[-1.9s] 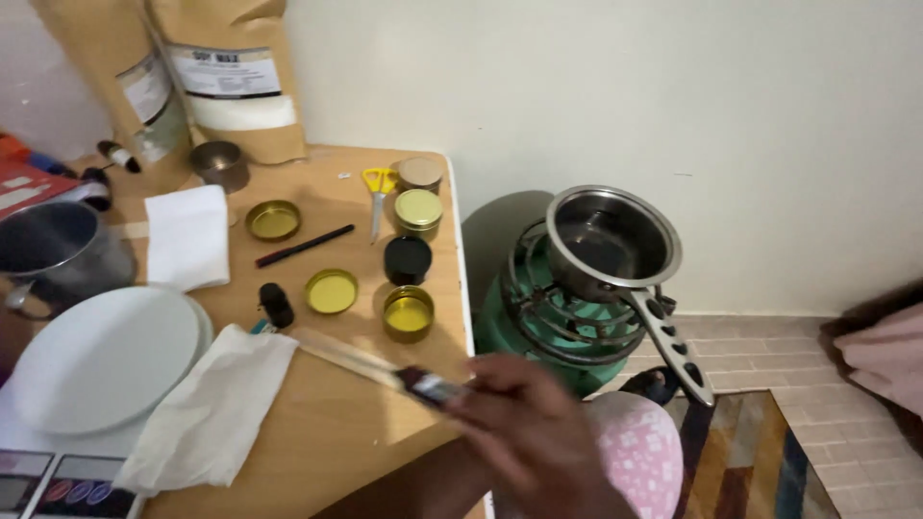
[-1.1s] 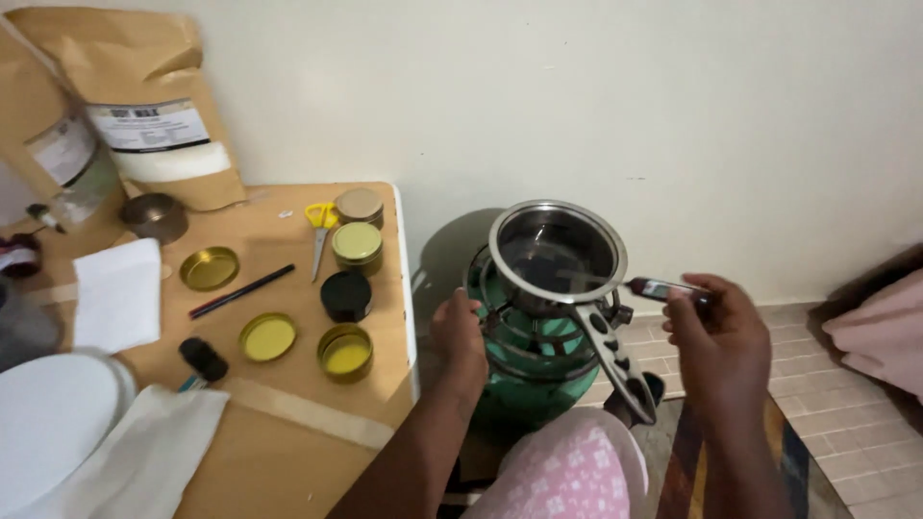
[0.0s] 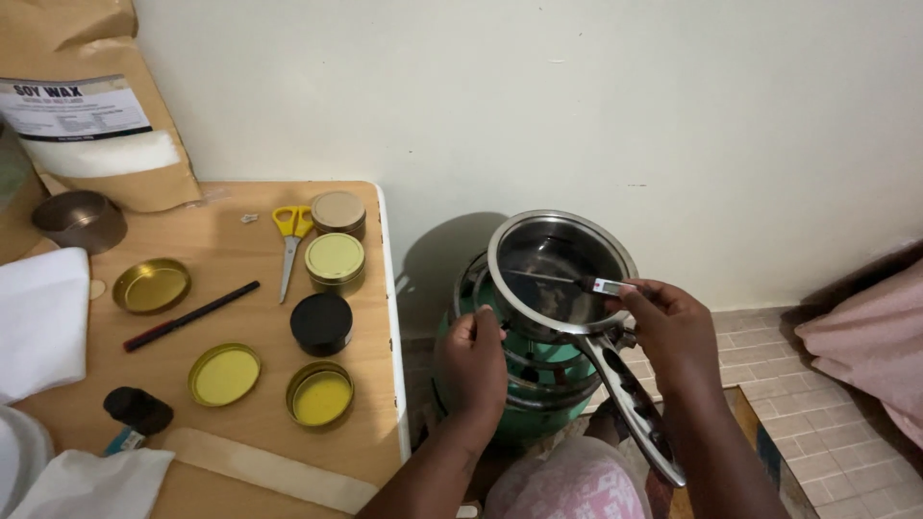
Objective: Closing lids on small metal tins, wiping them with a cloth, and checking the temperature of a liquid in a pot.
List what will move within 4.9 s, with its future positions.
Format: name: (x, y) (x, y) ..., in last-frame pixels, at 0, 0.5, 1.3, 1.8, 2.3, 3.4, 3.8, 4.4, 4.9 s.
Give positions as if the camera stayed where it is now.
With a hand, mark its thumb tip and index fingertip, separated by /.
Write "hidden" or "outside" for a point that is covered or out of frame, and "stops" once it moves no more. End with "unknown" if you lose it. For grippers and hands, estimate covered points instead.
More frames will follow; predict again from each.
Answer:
digital probe thermometer: (594, 285) (621, 294) (621, 293) (626, 299) (630, 291) (631, 289) (640, 288) (620, 288) (579, 286)
right hand: (620, 290)/(620, 287) (637, 292)/(644, 290) (648, 297)/(650, 293) (648, 301)/(652, 299) (658, 287)/(648, 290) (662, 283)/(649, 291) (675, 279)/(665, 289) (651, 278)/(643, 298) (594, 287)/(599, 282)

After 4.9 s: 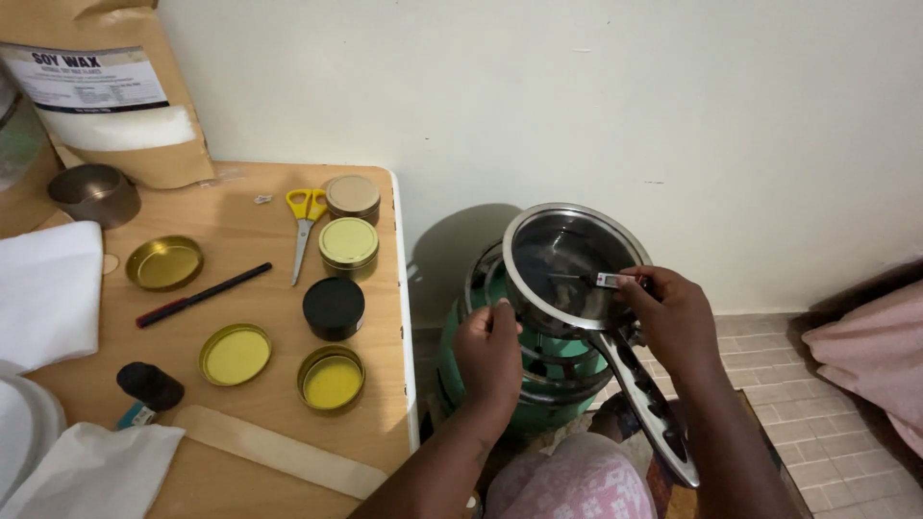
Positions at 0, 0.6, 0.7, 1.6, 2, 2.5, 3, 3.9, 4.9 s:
digital probe thermometer: (597, 280) (616, 281) (621, 285) (633, 311) (635, 316) (633, 321) (630, 323) (733, 380) outside
black tin lid: (537, 277) (531, 275) (531, 272) (527, 272) (529, 272) (537, 273) (533, 276) (604, 238) (420, 225)
left hand: (498, 310)/(519, 335) (500, 311)/(521, 333) (500, 310)/(521, 334) (494, 300)/(512, 303) (516, 303)/(506, 267) (541, 300)/(529, 287) (525, 289)/(522, 304) (590, 239)/(552, 268) (396, 223)/(373, 242)
right hand: (614, 281)/(618, 277) (652, 287)/(642, 286) (654, 292)/(645, 290) (672, 319)/(659, 324) (669, 325)/(665, 335) (674, 329)/(659, 330) (675, 329)/(655, 329) (801, 405)/(774, 402) outside

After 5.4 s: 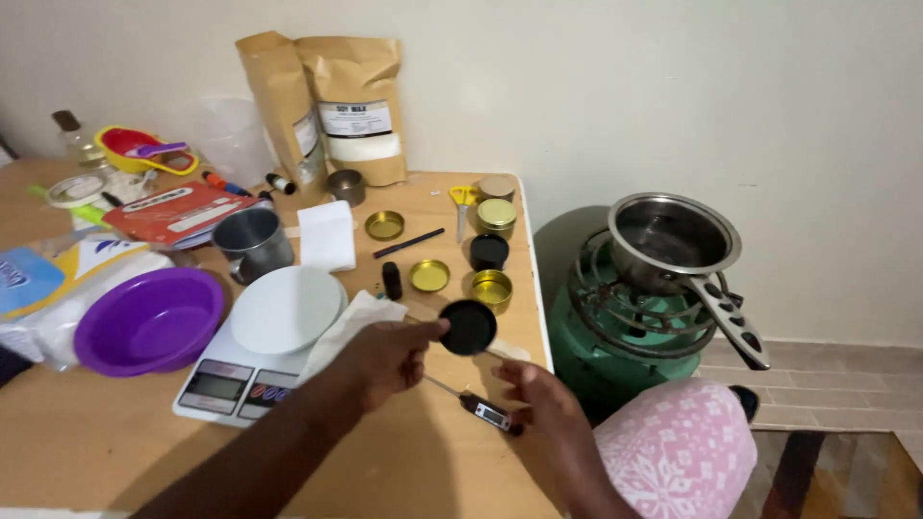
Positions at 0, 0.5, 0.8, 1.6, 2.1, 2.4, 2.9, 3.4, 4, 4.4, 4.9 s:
black tin lid: (467, 327) (466, 382) (479, 391) (474, 376) (481, 323) (485, 324) (489, 337) (501, 342) (482, 346) (477, 342) (465, 333)
crumpled white wiping cloth: (350, 326) (350, 326) (372, 331) (438, 441) (493, 369) (494, 376) (508, 389) (526, 391) (552, 372) (551, 356) (486, 363)
left hand: (446, 326)/(417, 337) (445, 375)/(412, 393) (384, 402)/(358, 368) (416, 362)/(467, 359) (483, 311)/(483, 294) (488, 313)/(490, 296) (495, 321)/(501, 304) (483, 317)/(516, 319) (485, 321)/(498, 319) (451, 297)/(494, 299) (451, 305)/(489, 316)
right hand: (532, 369)/(502, 368) (449, 421)/(467, 349) (465, 424)/(495, 347) (456, 413)/(486, 334) (518, 342)/(548, 300) (500, 332)/(503, 308) (517, 341)/(517, 324) (534, 333)/(543, 319) (566, 339)/(586, 334) (533, 378)/(546, 361) (458, 403)/(450, 361)

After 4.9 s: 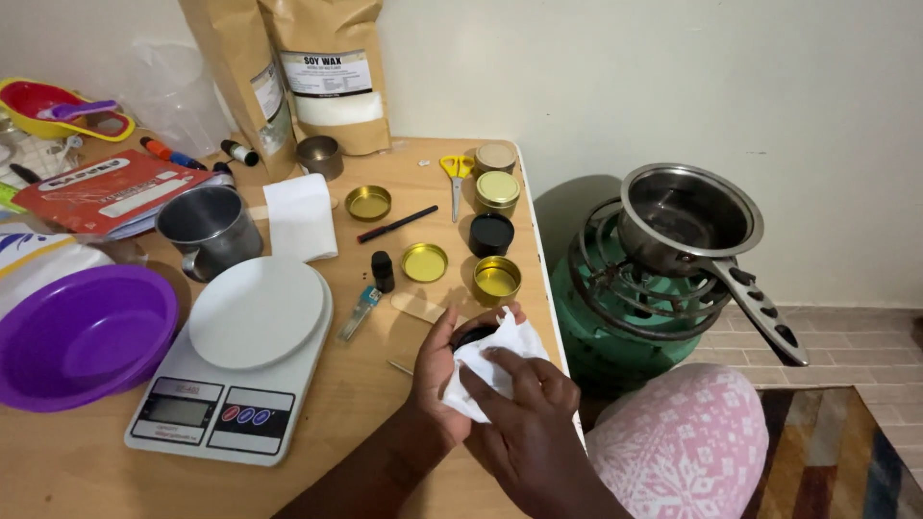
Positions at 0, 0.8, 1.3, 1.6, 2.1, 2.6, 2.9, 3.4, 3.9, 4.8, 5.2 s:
black tin lid: (475, 339) (473, 347) (469, 345) (481, 347) (478, 347) (471, 351) (473, 344) (470, 338) (424, 316) (463, 347) (390, 301)
crumpled white wiping cloth: (493, 363) (492, 369) (489, 369) (500, 372) (505, 360) (518, 388) (632, 341) (497, 361) (568, 356) (515, 340) (500, 384)
left hand: (457, 305)/(503, 319) (451, 299)/(498, 307) (459, 300)/(500, 304) (464, 303)/(506, 304) (460, 301)/(503, 303) (458, 308)/(492, 308) (436, 291)/(493, 294) (458, 295)/(502, 307) (377, 268)/(429, 279) (461, 296)/(482, 314) (352, 264)/(380, 261)
right hand: (472, 424)/(460, 375) (478, 434)/(477, 376) (485, 439)/(470, 381) (495, 432)/(494, 372) (498, 407)/(502, 346) (534, 372)/(520, 340) (655, 359)/(660, 338) (494, 414)/(466, 388) (617, 357)/(622, 329) (541, 401)/(487, 345) (536, 379)/(546, 353)

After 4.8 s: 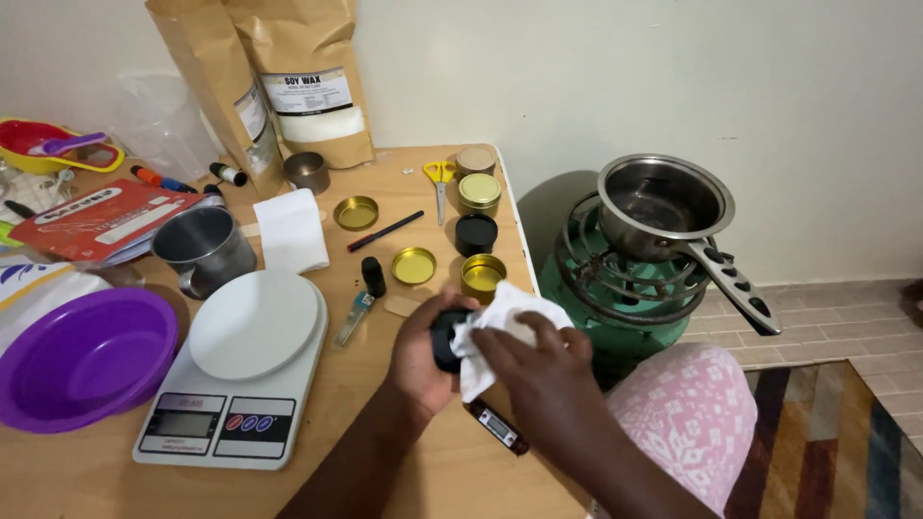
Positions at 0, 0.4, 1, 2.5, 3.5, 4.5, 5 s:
black tin lid: (453, 339) (381, 300) (396, 367) (582, 318) (477, 223) (476, 231) (474, 231)
crumpled white wiping cloth: (505, 332) (492, 374) (441, 423) stops
left hand: (448, 290)/(469, 307) (342, 267)/(369, 263) (326, 317)/(414, 271) (459, 217)/(443, 208) (439, 279)/(418, 309) (432, 267)/(413, 300) (432, 268)/(413, 301)
right hand: (531, 384)/(476, 335) (523, 363)/(533, 339) (442, 456)/(472, 355) (621, 309)/(565, 294) (501, 248)/(456, 211) (495, 243)/(454, 228) (494, 245)/(453, 229)

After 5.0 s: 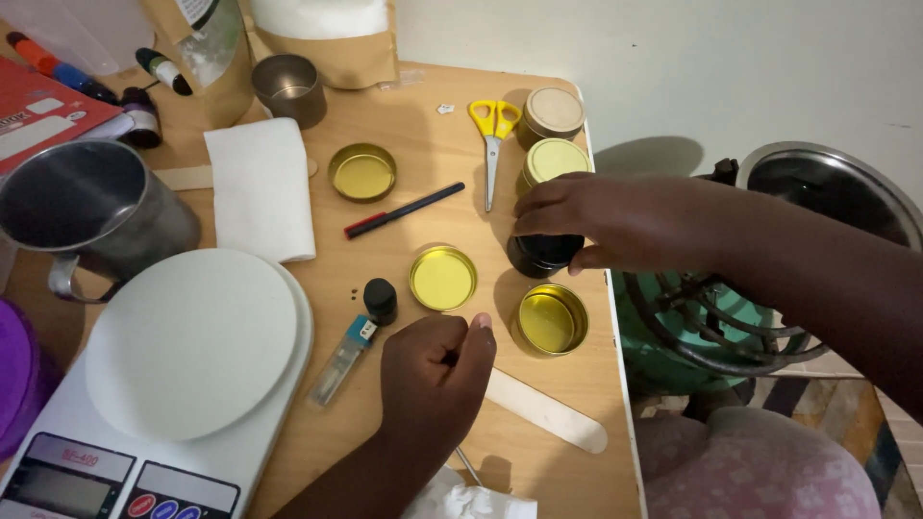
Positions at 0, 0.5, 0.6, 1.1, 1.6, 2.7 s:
black tin lid: (548, 245) (543, 245) (542, 245) (542, 244) (538, 244) (529, 369)
small black tin: (541, 259) (541, 259) (541, 259) (541, 259) (535, 257) (516, 404)
left hand: (482, 320)/(446, 377) (480, 318)/(447, 376) (478, 316)/(443, 375) (480, 314)/(444, 374) (474, 317)/(437, 374) (492, 324)/(516, 326)
right hand: (575, 273)/(514, 235) (570, 269)/(509, 235) (570, 268)/(509, 234) (566, 267)/(509, 230) (579, 283)/(505, 220) (556, 474)/(479, 330)

